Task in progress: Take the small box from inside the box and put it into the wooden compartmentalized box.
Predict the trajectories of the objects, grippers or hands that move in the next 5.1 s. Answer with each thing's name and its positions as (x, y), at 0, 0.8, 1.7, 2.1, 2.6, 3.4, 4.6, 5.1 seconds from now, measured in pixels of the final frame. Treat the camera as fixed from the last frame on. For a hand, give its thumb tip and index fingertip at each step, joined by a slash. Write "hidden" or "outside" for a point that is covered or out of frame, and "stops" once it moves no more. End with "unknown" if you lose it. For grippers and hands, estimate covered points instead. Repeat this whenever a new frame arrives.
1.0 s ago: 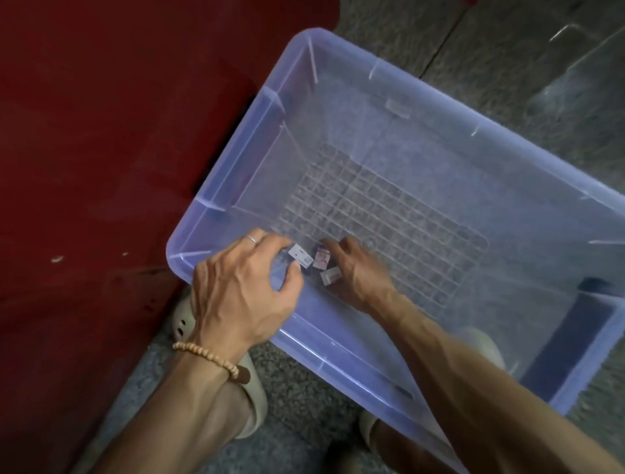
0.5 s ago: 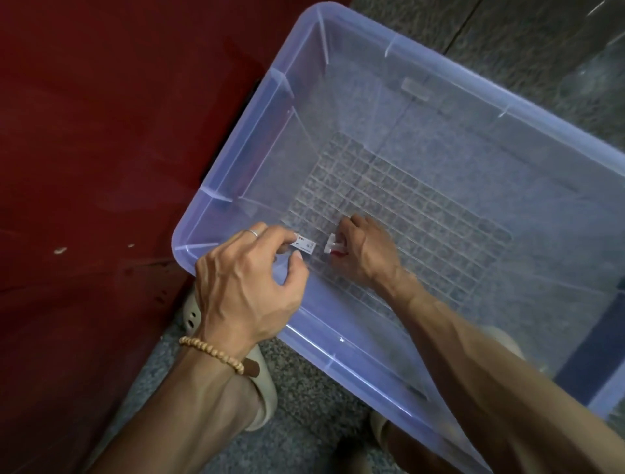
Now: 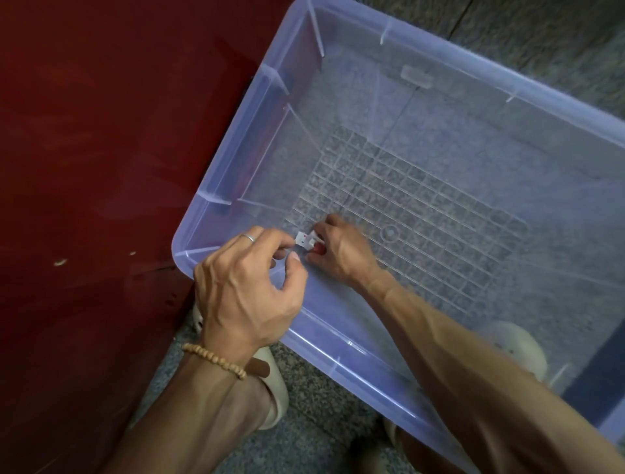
small red and white box: (318, 247) (365, 280) hidden hidden hidden hidden hidden hidden
small white box with dark print: (315, 237) (353, 264) hidden hidden hidden hidden hidden hidden
left hand: (291, 251)/(290, 243) (335, 254)/(318, 218) unknown
right hand: (309, 251)/(317, 242) (317, 277)/(339, 280) unknown

